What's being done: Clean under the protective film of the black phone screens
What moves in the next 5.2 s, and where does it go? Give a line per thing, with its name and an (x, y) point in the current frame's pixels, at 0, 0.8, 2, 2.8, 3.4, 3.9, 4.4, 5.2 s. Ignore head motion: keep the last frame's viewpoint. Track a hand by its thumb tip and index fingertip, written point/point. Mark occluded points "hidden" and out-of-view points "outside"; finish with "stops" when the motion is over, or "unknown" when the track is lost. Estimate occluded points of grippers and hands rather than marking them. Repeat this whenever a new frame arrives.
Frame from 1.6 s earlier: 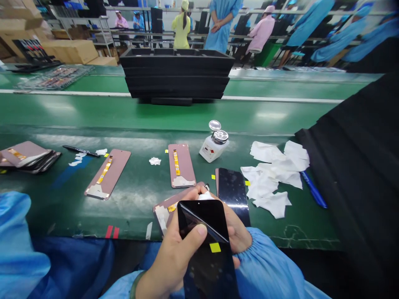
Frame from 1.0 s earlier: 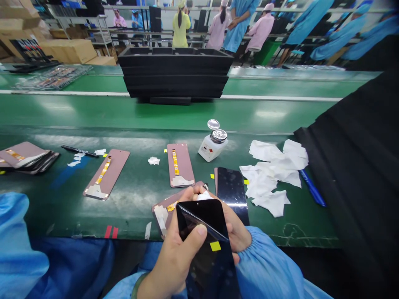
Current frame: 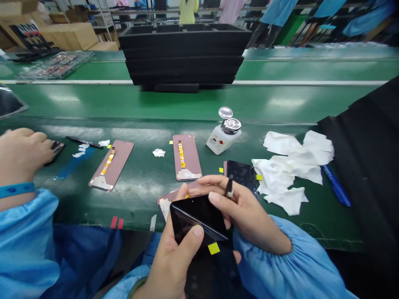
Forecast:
black phone screen: (204, 252) (195, 248) hidden (180, 230) (177, 239) (209, 247) (200, 240) (202, 239)
clear protective film with yellow tab: (206, 258) (198, 254) hidden (181, 235) (178, 246) (209, 259) (201, 247) (203, 246)
white cleaning cloth: (274, 173) (274, 173) (274, 173) (196, 191) (203, 188) (215, 189) (243, 130) (291, 184)
black tweezers: (229, 188) (215, 181) (293, 166) (286, 168) (284, 228) (268, 175) (276, 101) (315, 174)
left hand: (198, 220)/(180, 190) (191, 218)/(168, 190) unknown
right hand: (208, 192)/(199, 182) (191, 193)/(182, 186) (274, 168)/(276, 161) (273, 149)/(246, 167) (231, 202)/(230, 196) (236, 173)/(231, 172) (244, 110)/(247, 108) (279, 173)/(281, 172)

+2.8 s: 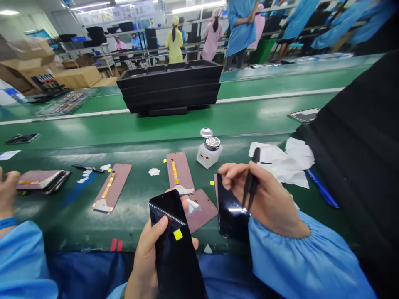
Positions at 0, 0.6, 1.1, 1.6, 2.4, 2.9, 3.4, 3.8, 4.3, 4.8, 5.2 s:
black phone screen: (176, 247) (171, 254) (203, 262) (193, 254) (195, 254) (196, 262) (194, 257) (192, 256) (193, 256) (191, 253) (186, 259)
clear protective film with yellow tab: (176, 252) (172, 261) (204, 274) (195, 262) (196, 261) (198, 269) (197, 265) (196, 264) (196, 264) (194, 260) (188, 267)
white cleaning cloth: (192, 206) (197, 203) (207, 203) (229, 145) (282, 192) (202, 203) (195, 201) (191, 200) (191, 200) (187, 199) (247, 190)
black tweezers: (251, 180) (253, 233) (236, 188) (243, 124) (294, 182) (206, 188) (198, 188) (194, 189) (193, 189) (192, 187) (272, 170)
left hand: (166, 218)/(161, 195) (168, 226)/(156, 194) (181, 231)/(176, 209) (189, 238)/(171, 198) (183, 228)/(174, 197) (190, 233)/(181, 202) (188, 231)/(181, 202) (188, 232)/(178, 200) (188, 229)/(178, 202) (186, 227)/(175, 200) (177, 235)/(167, 206)
right hand: (239, 165)/(223, 181) (214, 214)/(209, 208) (211, 188)/(209, 187) (220, 133)/(223, 129) (264, 183)/(267, 181) (196, 190)/(194, 190) (188, 188)/(188, 193) (185, 187)/(185, 197) (184, 188)/(184, 200) (181, 187)/(183, 200) (239, 172)/(239, 175)

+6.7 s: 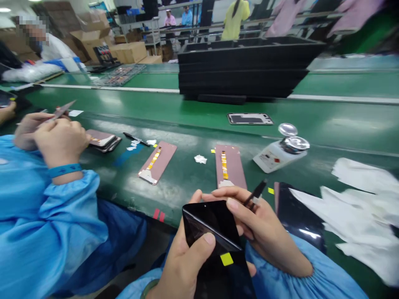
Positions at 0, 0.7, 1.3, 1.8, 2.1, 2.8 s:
black phone screen: (218, 253) (186, 238) (164, 207) (179, 199) (201, 228) (199, 221)
clear protective film with yellow tab: (219, 263) (189, 241) (159, 240) (170, 223) (205, 225) (206, 244)
black tweezers: (255, 196) (208, 226) (196, 250) (181, 283) (224, 221) (272, 236)
left hand: (210, 230)/(189, 198) (177, 221)/(175, 194) (131, 137)/(142, 137) (147, 145)/(157, 146) (208, 243)/(204, 214) (174, 207)/(221, 210)
right hand: (223, 196)/(213, 195) (195, 219)/(188, 213) (170, 252)/(154, 252) (186, 239)/(170, 236) (211, 204)/(205, 199) (228, 231)/(231, 237)

